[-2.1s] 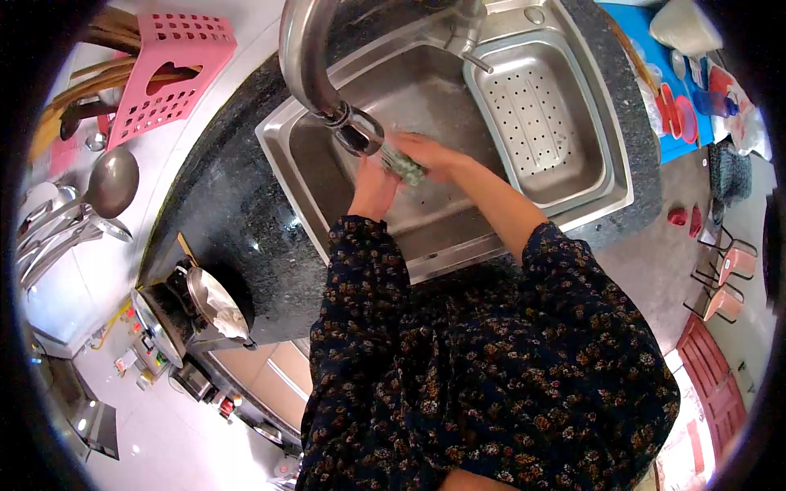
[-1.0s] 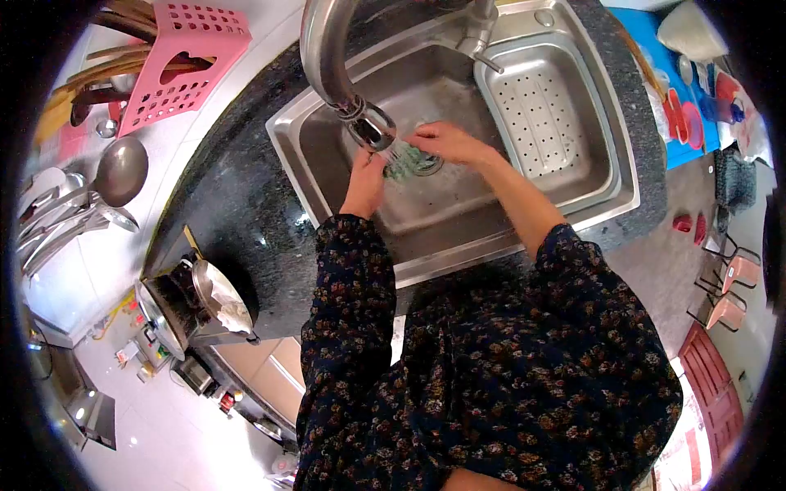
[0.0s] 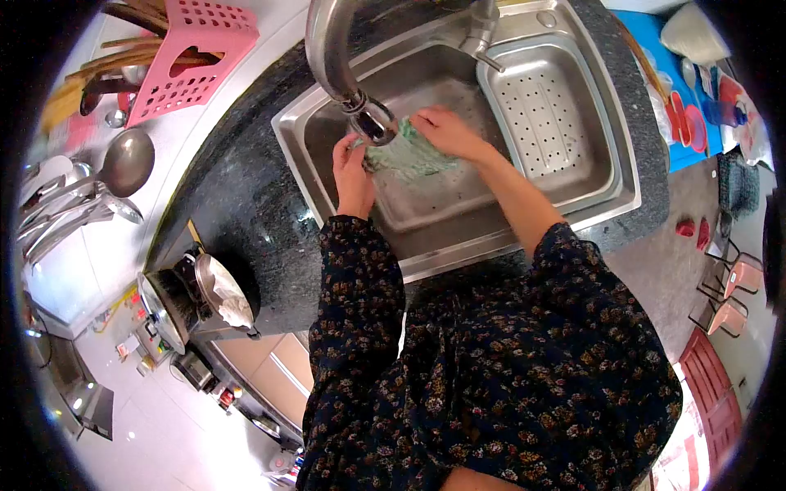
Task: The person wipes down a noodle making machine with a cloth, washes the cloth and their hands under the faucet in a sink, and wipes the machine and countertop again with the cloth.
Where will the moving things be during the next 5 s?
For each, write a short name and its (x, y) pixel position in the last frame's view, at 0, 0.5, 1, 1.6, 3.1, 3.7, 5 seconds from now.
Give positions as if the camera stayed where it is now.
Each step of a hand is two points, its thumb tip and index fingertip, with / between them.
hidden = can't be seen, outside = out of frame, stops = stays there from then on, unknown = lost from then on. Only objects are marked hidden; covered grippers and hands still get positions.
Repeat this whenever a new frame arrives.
left hand: (362, 143)/(358, 133) (383, 136)/(400, 134) (387, 139)/(404, 139) (386, 138)/(396, 131) (411, 134)/(419, 130) (413, 141)/(402, 138) (400, 126)/(404, 133)
right hand: (409, 123)/(417, 124) (391, 143)/(398, 142) (381, 160)/(389, 154) (390, 136)/(396, 116) (396, 158)/(390, 148) (397, 184)/(391, 170) (394, 173)/(387, 159)

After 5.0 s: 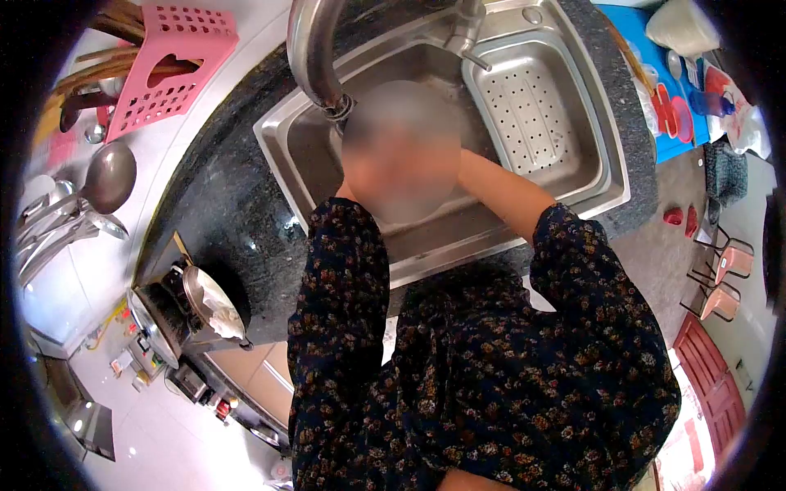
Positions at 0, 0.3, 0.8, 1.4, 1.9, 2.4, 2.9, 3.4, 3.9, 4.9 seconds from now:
green and white striped cloth: hidden (392, 158) (396, 151) (390, 162) (406, 153) (391, 175) (378, 218) (335, 279) (302, 328) (330, 457)
left hand: (384, 128)/(389, 135) (390, 119)/(389, 130) (401, 121)/(401, 120) (376, 121)/(390, 137) (379, 115)/(381, 124) (368, 145)/(372, 140) (349, 168)/(364, 195) (337, 189)/(360, 205) (297, 342)/(290, 326) (331, 461)/(332, 458)
right hand: (379, 177)/(371, 162) (382, 183)/(385, 179) (388, 176)/(381, 128) (387, 185)/(384, 172) (414, 133)/(410, 109) (409, 117)/(402, 128) (382, 241)/(380, 230) (376, 243)/(378, 227) (313, 334)/(301, 317) (318, 439)/(309, 436)

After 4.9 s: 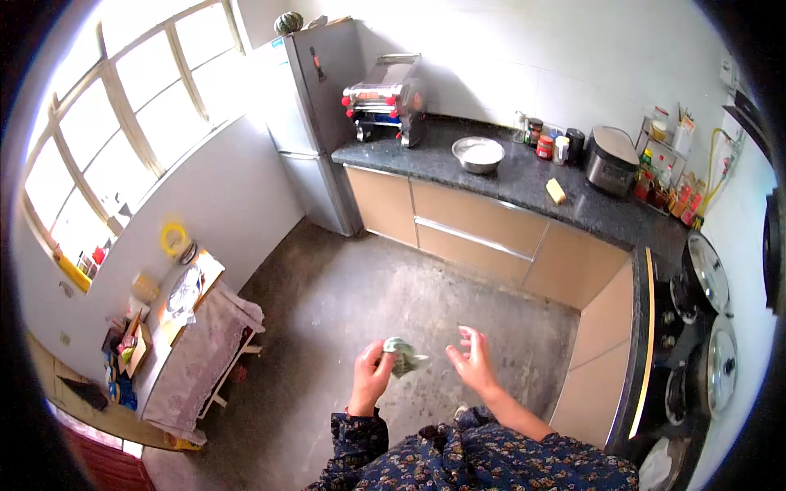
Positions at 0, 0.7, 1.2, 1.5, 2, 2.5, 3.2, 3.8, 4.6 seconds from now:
green and white striped cloth: (403, 357) (403, 193) (413, 129) (438, 85) (422, 61) (401, 62) (423, 68) (410, 69) (406, 69)
left hand: (394, 350)/(395, 349) (397, 177)/(397, 178) (420, 136)/(426, 128) (392, 108)/(395, 98) (354, 95)/(349, 86) (357, 94)/(353, 88) (357, 96)/(353, 90) stops
right hand: (445, 353)/(460, 331) (415, 178)/(420, 172) (412, 142)/(409, 146) (422, 84)/(421, 84) (415, 53)/(417, 52) (401, 50)/(397, 47) (419, 62)/(422, 59) (402, 63)/(403, 62) (401, 64)/(403, 65)

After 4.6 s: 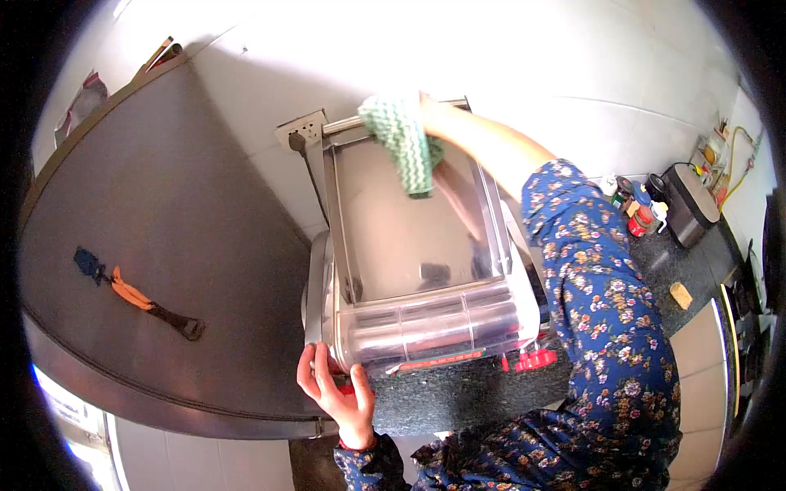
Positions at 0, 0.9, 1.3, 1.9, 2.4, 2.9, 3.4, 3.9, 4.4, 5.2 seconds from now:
green and white striped cloth: (400, 139) (372, 184) (413, 271) (435, 163) (472, 235) (414, 179) (390, 260) (409, 274) (481, 260) (383, 314)
left hand: (357, 363)/(320, 343) (356, 359)/(329, 340) (355, 359)/(329, 339) (348, 362)/(329, 338) (350, 364)/(331, 339) (347, 363)/(328, 339) (341, 363)/(327, 337) (345, 359)/(328, 336) (349, 357)/(333, 334) (371, 348)/(354, 319)
right hand: (379, 127)/(381, 128) (357, 179)/(357, 165) (397, 255)/(380, 250) (428, 154)/(432, 141) (466, 253)/(477, 206) (401, 178)/(401, 144) (378, 263)/(362, 238) (416, 273)/(409, 280) (457, 254)/(450, 257) (373, 318)/(369, 312)

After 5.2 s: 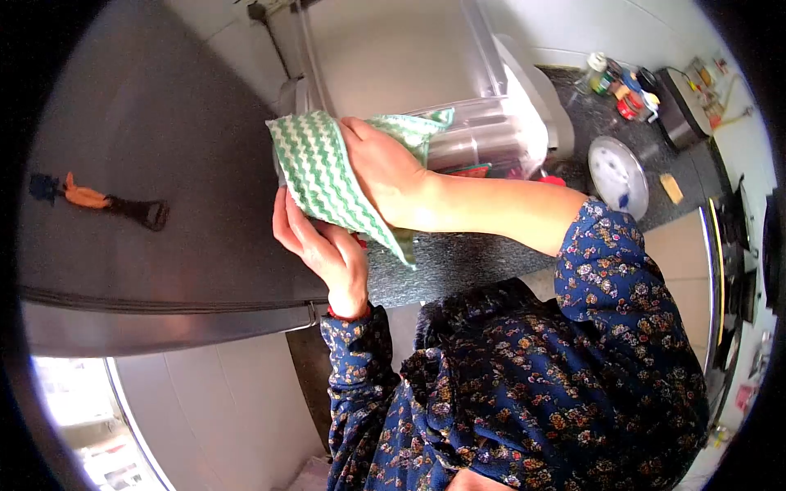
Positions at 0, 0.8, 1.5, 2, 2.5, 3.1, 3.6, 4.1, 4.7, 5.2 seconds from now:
green and white striped cloth: (329, 172) (456, 170) (473, 203) (427, 254) (501, 238) (455, 226) (407, 240) (472, 224) (478, 230) (496, 210)
left hand: (320, 219)/(291, 185) (337, 220)/(310, 181) (339, 235)/(311, 198) (335, 239)/(309, 200) (335, 239)/(309, 200) (343, 240)/(315, 201) (337, 241)/(311, 203) stops
right hand: (315, 179)/(313, 172) (491, 165)/(439, 148) (495, 184)/(485, 174) (411, 257)/(402, 226) (486, 222)/(483, 195) (422, 225)/(426, 206) (372, 237)/(361, 221) (455, 218)/(455, 207) (460, 223)/(463, 214) (469, 202)/(475, 192)

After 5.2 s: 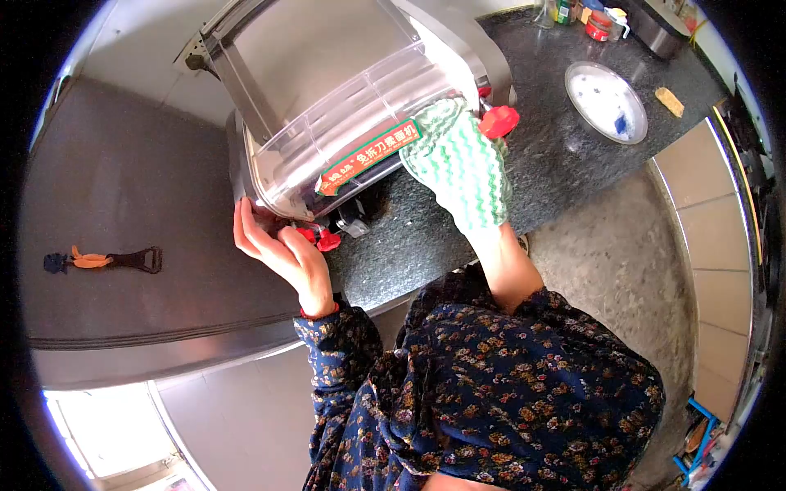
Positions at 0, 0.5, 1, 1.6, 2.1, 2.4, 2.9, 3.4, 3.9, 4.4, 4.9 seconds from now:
green and white striped cloth: (461, 163) (432, 187) (369, 223) (431, 216) (291, 195) (346, 137) (224, 224) (253, 111) (269, 108) (303, 223) (302, 173)
left hand: (280, 230)/(245, 197) (278, 237)/(242, 202) (278, 237)/(242, 204) (275, 237)/(238, 205) (256, 256)/(224, 244) (263, 309)/(235, 308) (292, 324)/(254, 325) (281, 340)/(248, 347) (318, 332)/(287, 342) (335, 327)/(302, 335) (323, 330)/(286, 336)
right hand: (426, 162)/(433, 149) (409, 180)/(418, 161) (346, 230)/(334, 216) (384, 218)/(381, 196) (277, 153)/(263, 125) (331, 161)/(299, 102) (233, 234)/(188, 209) (235, 115)/(242, 103) (240, 109)/(242, 100) (291, 235)/(286, 223) (272, 179)/(275, 155)

